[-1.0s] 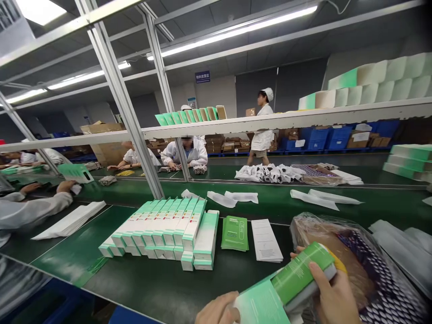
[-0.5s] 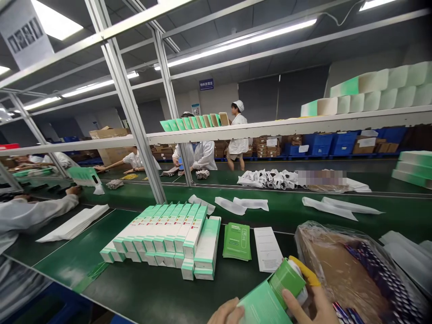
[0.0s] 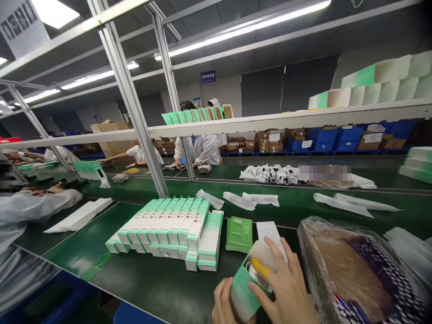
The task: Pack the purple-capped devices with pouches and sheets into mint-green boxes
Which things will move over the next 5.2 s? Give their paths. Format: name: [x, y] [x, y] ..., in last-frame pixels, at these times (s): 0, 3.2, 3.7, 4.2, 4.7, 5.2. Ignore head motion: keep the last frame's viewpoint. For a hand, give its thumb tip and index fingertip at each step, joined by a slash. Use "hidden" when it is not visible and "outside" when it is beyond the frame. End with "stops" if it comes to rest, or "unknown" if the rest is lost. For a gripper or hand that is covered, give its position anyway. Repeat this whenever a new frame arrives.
mint-green and white box: [248, 286] hidden [239, 302] outside [271, 263] [252, 190]

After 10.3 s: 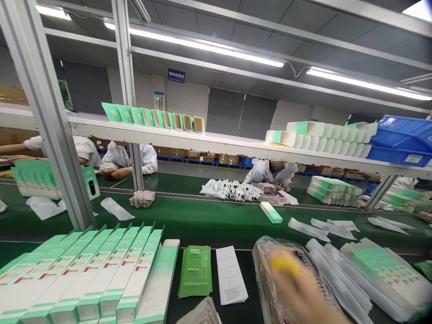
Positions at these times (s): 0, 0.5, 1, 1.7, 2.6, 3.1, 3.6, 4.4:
stack of grey pouches: hidden hidden outside [244, 308] [259, 313] [267, 320] [281, 308] [258, 292]
small stack of grey pouches: hidden hidden hidden hidden hidden hidden [252, 266] [247, 257]
right hand: [268, 262]/[261, 259] [270, 139]/[265, 142] [252, 196]/[245, 194] [253, 304]/[249, 281] [275, 294]/[260, 283] [283, 304]/[265, 289] [285, 297]/[283, 282] [261, 281]/[255, 269]

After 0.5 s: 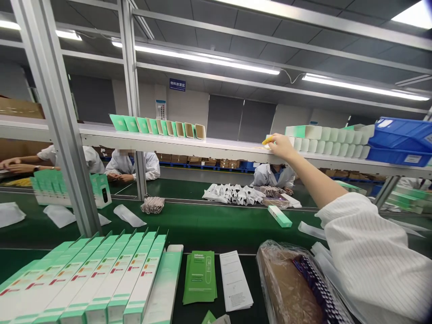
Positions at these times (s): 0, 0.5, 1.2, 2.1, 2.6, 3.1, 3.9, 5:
green leaflet: [209, 318] [209, 318] [209, 318] [209, 318] [209, 318] [209, 318] [209, 318] outside
stack of grey pouches: hidden outside [251, 307] [269, 311] [278, 318] [290, 309] [266, 295] [264, 291]
small stack of grey pouches: hidden hidden hidden hidden hidden [256, 269] [251, 261] [251, 261]
right hand: [269, 142]/[264, 146] [253, 198]/[246, 197] [258, 307]/[253, 284] [280, 297]/[264, 287] [288, 307]/[270, 292] [290, 301]/[288, 286] [266, 285]/[260, 273] [274, 295]/[266, 292]

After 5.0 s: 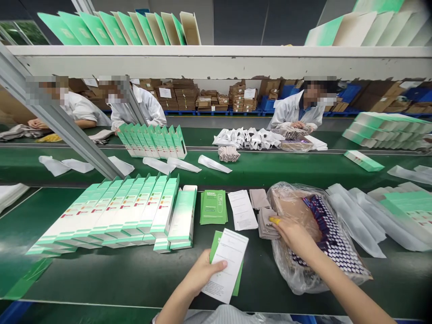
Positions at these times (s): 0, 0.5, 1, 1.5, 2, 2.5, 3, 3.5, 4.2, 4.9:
green leaflet: [217, 245] [249, 231] [262, 275] [244, 228] [244, 220] [257, 248] [265, 264] [246, 239] [239, 233] [232, 227]
white instruction sheet: [226, 265] [239, 260] [238, 267] [226, 238] [226, 210] [239, 240] [248, 263] [227, 243] [220, 246] hidden
grey pouch: [269, 219] [243, 246] [246, 253] [231, 226] [232, 225] [242, 251] [250, 256] [233, 233] hidden hidden
device in white sleeve: [215, 165] [215, 165] [215, 165] [215, 165] [228, 149] [202, 220] [212, 236] [230, 244] [215, 235] [216, 227]
left hand: [228, 263]/[228, 257] [232, 232]/[242, 233] [231, 227]/[244, 235] [230, 221]/[229, 216] [232, 227]/[227, 218] [239, 251]/[246, 229] [243, 268]/[253, 264] [235, 229]/[236, 222] [225, 217]/[233, 219] [238, 235]/[221, 208]
right hand: [277, 225]/[270, 221] [249, 263]/[239, 252] [243, 248]/[237, 219] [231, 180]/[228, 177] [229, 155]/[231, 153] [229, 186]/[237, 194] [237, 228]/[234, 216] [252, 214]/[252, 205] [239, 215]/[242, 204] [228, 235]/[232, 217]

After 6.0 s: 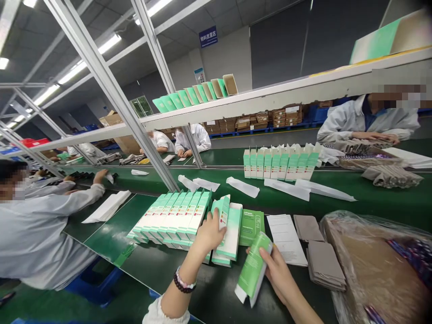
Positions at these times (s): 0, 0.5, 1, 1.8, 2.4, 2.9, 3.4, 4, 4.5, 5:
green leaflet: [254, 266] [241, 240] [235, 226] [227, 202] [250, 202] [280, 235] [280, 270] [276, 295] hidden hidden
device in white sleeve: [242, 293] [231, 262] [228, 247] [231, 210] [241, 219] [284, 257] [288, 256] [286, 290] [288, 296] [287, 297]
mint-green and white box: [212, 216] [188, 230] [223, 293] [224, 294] [227, 291] [254, 278] [271, 294] [285, 298] [284, 304] [285, 304]
mint-green and white box: [223, 212] [228, 224] [223, 219] [221, 218] [221, 230] stops
left hand: [225, 226]/[218, 208] [182, 232]/[182, 213] [215, 310]/[222, 268] outside/[225, 276] outside/[216, 272] [243, 296]/[242, 259] [283, 303]/[269, 264] [306, 320]/[294, 282] [300, 316]/[291, 288] [299, 316]/[293, 289]
right hand: [264, 245]/[259, 241] [244, 227]/[246, 222] [237, 210]/[237, 209] [223, 187]/[223, 187] [255, 187]/[250, 187] [285, 217]/[288, 214] [278, 277]/[284, 242] [290, 306]/[280, 282] [278, 314]/[274, 282] [280, 305]/[280, 285]

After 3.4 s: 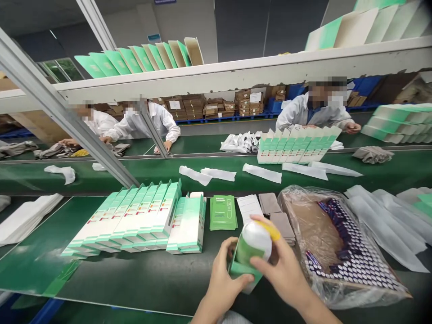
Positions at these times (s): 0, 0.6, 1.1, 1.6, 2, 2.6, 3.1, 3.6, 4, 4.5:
green leaflet: [251, 248] [248, 270] hidden hidden hidden hidden hidden hidden hidden hidden
device in white sleeve: [258, 234] [256, 263] [258, 267] [257, 269] [256, 270] [255, 264] [250, 266] [250, 266] hidden hidden
mint-green and white box: [243, 270] [255, 270] [254, 274] [255, 274] [257, 273] [257, 265] [256, 266] [256, 264] [255, 265] [257, 269]
pair of purple batteries: hidden hidden hidden hidden [314, 256] [294, 253] [258, 258] [257, 260] [255, 262] hidden
left hand: [253, 274]/[241, 244] [271, 283]/[262, 254] [266, 280]/[259, 259] [266, 280]/[260, 259] [269, 287]/[261, 259] [270, 282]/[260, 253] [269, 281]/[260, 253] [268, 287]/[257, 254] [251, 260]/[257, 251] [255, 291]/[252, 277]
right hand: [250, 255]/[254, 222] [259, 276]/[251, 258] [250, 288]/[247, 261] [251, 278]/[251, 261] [312, 242]/[309, 245] [290, 253]/[287, 242] [265, 276]/[256, 269] [278, 275]/[260, 257] [267, 264]/[259, 245] [268, 287]/[260, 258]

